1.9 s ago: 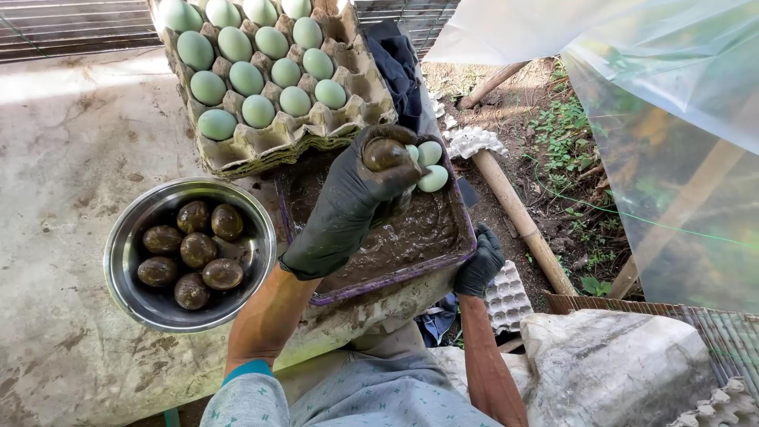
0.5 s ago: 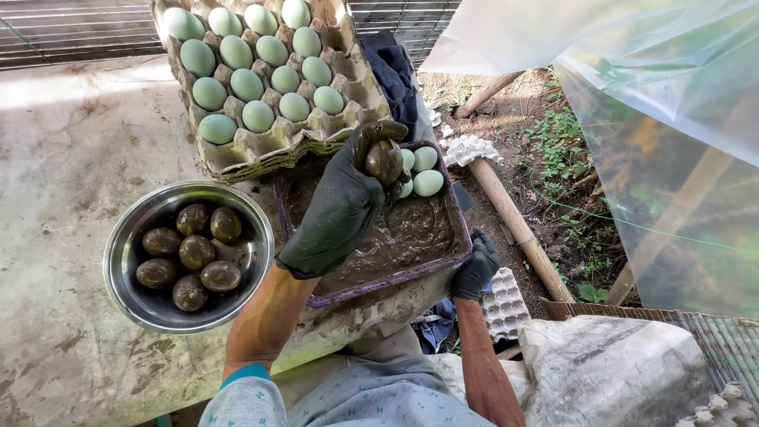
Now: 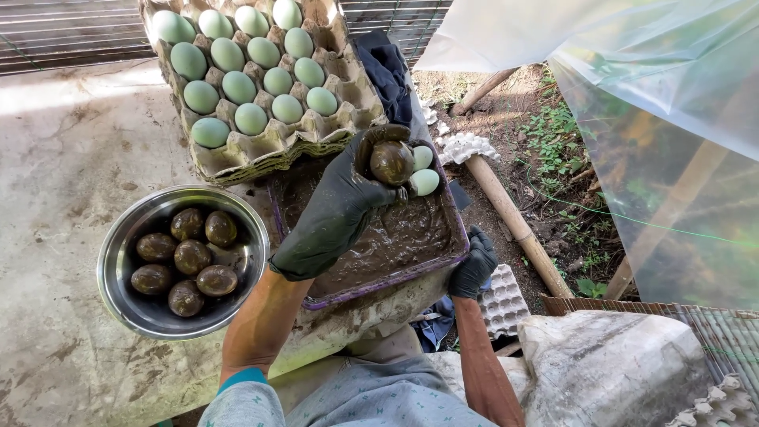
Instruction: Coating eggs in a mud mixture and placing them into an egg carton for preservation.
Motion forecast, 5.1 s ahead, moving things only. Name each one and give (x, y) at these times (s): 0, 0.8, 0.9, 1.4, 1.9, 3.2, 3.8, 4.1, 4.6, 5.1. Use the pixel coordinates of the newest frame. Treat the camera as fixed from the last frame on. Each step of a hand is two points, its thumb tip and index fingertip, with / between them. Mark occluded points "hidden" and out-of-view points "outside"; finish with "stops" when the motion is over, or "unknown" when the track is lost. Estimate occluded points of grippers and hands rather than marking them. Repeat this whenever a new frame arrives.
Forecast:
mud-coated egg: (391, 163) (397, 175) (398, 177) (392, 175) (390, 173) (377, 157) (380, 164) (382, 160) (384, 156) (371, 158)
left hand: (415, 189)/(403, 124) (432, 194)/(425, 149) (436, 196)/(426, 151) (409, 158)/(410, 160) (416, 179)/(415, 174) (410, 158)/(396, 123) (403, 154)/(393, 118) (418, 178)/(402, 124) (408, 161)/(399, 122) (411, 165)/(395, 139)

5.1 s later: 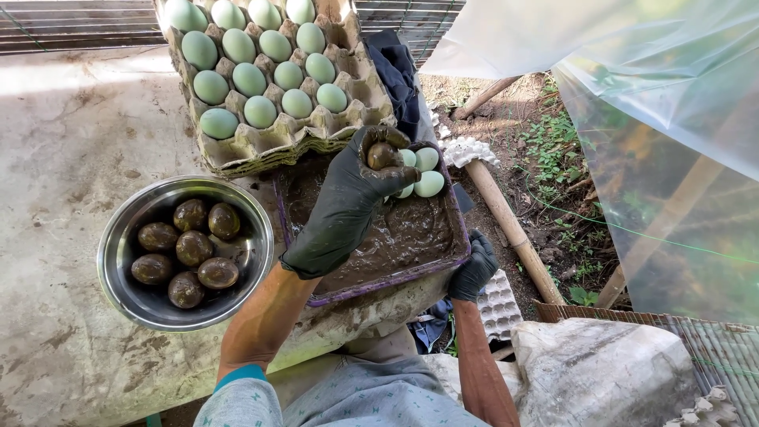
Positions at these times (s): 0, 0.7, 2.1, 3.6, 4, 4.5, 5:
mud-coated egg: (383, 157) (398, 162) (393, 153) (392, 171) (398, 157) (409, 166) (400, 159)
left hand: (423, 165)/(408, 138) (434, 186)/(418, 121) (415, 160)/(414, 132) (401, 144)/(408, 132) (422, 167)/(414, 125) (404, 142)/(422, 134) (423, 168)/(416, 127)

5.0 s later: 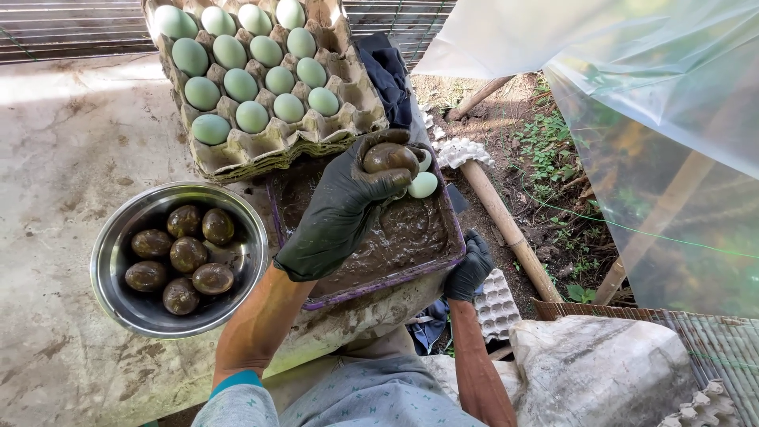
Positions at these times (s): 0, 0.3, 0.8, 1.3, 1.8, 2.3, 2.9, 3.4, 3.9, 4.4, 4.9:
mud-coated egg: (390, 161) (387, 162) (386, 161) (368, 159) (376, 157) (377, 177) (387, 161) (400, 168) (400, 166) (392, 168) (385, 161)
left hand: (412, 169)/(406, 129) (414, 169)/(403, 132) (405, 165)/(399, 140) (379, 146)/(382, 146) (407, 165)/(395, 136) (397, 154)/(397, 136) (423, 172)/(409, 133) (414, 163)/(418, 130) (429, 175)/(414, 137) (388, 147)/(397, 142) (406, 163)/(399, 142)

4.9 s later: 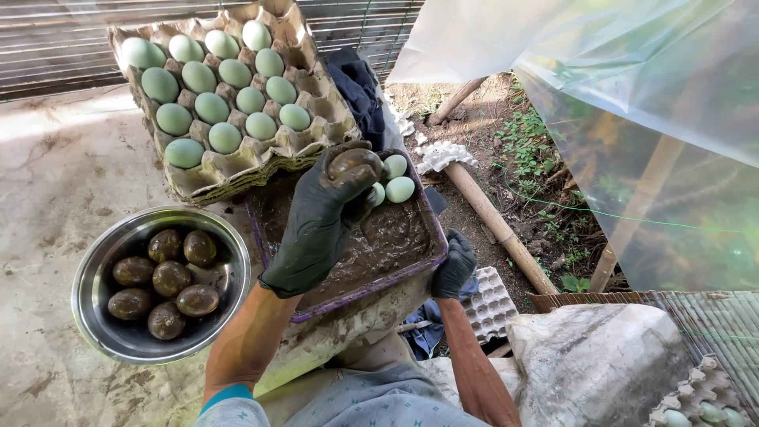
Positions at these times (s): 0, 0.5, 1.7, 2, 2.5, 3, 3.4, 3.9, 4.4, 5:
mud-coated egg: (353, 168) (356, 180) (350, 174) (347, 176) (356, 172) (357, 185) (357, 187) (369, 186) (351, 186) (364, 191)
left hand: (372, 168)/(366, 149) (360, 161)/(358, 153) (361, 163)/(360, 149) (357, 166)/(361, 160) (384, 185)/(370, 144) (371, 173)/(379, 170) (378, 178)/(376, 161) (397, 186)/(399, 175) (366, 184)/(367, 183) (384, 185)/(384, 172)

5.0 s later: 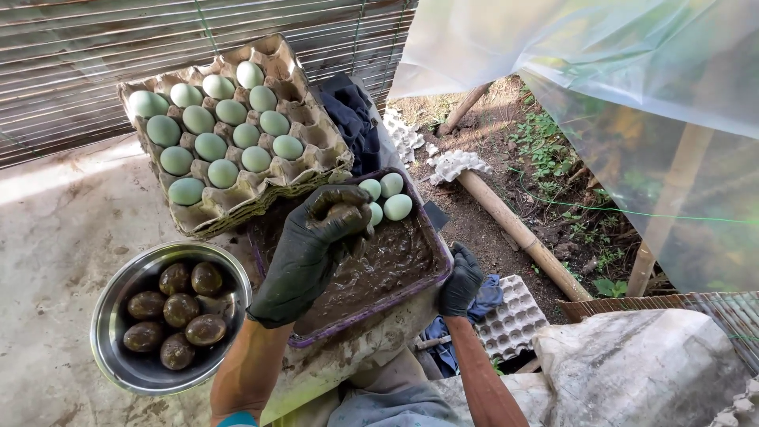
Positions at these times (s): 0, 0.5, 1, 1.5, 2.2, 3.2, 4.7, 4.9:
mud-coated egg: (344, 217) (337, 211) (322, 212) (257, 246) (138, 295) (233, 310) (225, 298) (225, 298)
duck egg: hidden hidden (348, 225) (348, 225) (348, 225) (348, 225) (351, 243) (351, 243)
left hand: (362, 210)/(363, 196) (371, 225)/(354, 195) (331, 205)/(333, 186) (293, 249)/(271, 219) (164, 290)/(127, 269) (244, 295)/(227, 280) (351, 246)/(348, 252) (346, 240)/(348, 243)

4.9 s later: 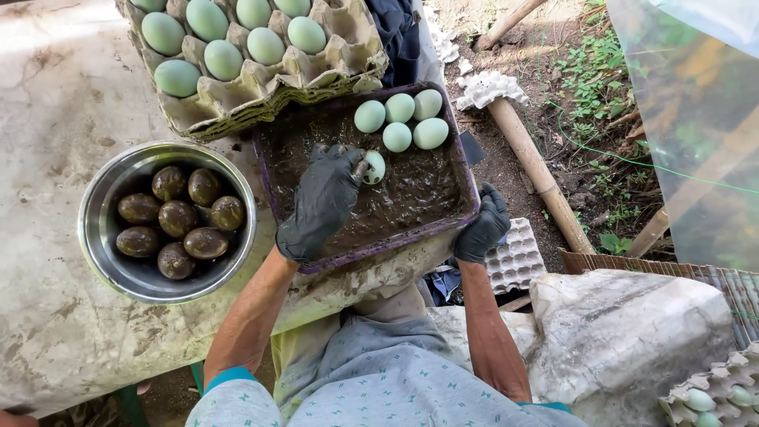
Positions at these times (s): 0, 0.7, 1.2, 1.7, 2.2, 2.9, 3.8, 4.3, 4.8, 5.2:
duck egg: (371, 167) (374, 182) (375, 180) (374, 155) (393, 127) (387, 99) (400, 111) (402, 113) (393, 104) (388, 97)
left hand: (366, 163)/(367, 167) (373, 189)/(373, 177) (375, 200)/(362, 177) (398, 174)/(377, 144) (412, 108)/(411, 114) (427, 100)/(413, 95) (406, 87)/(414, 116) (399, 108)/(416, 76) (405, 111)/(404, 84) (418, 104)/(406, 67)

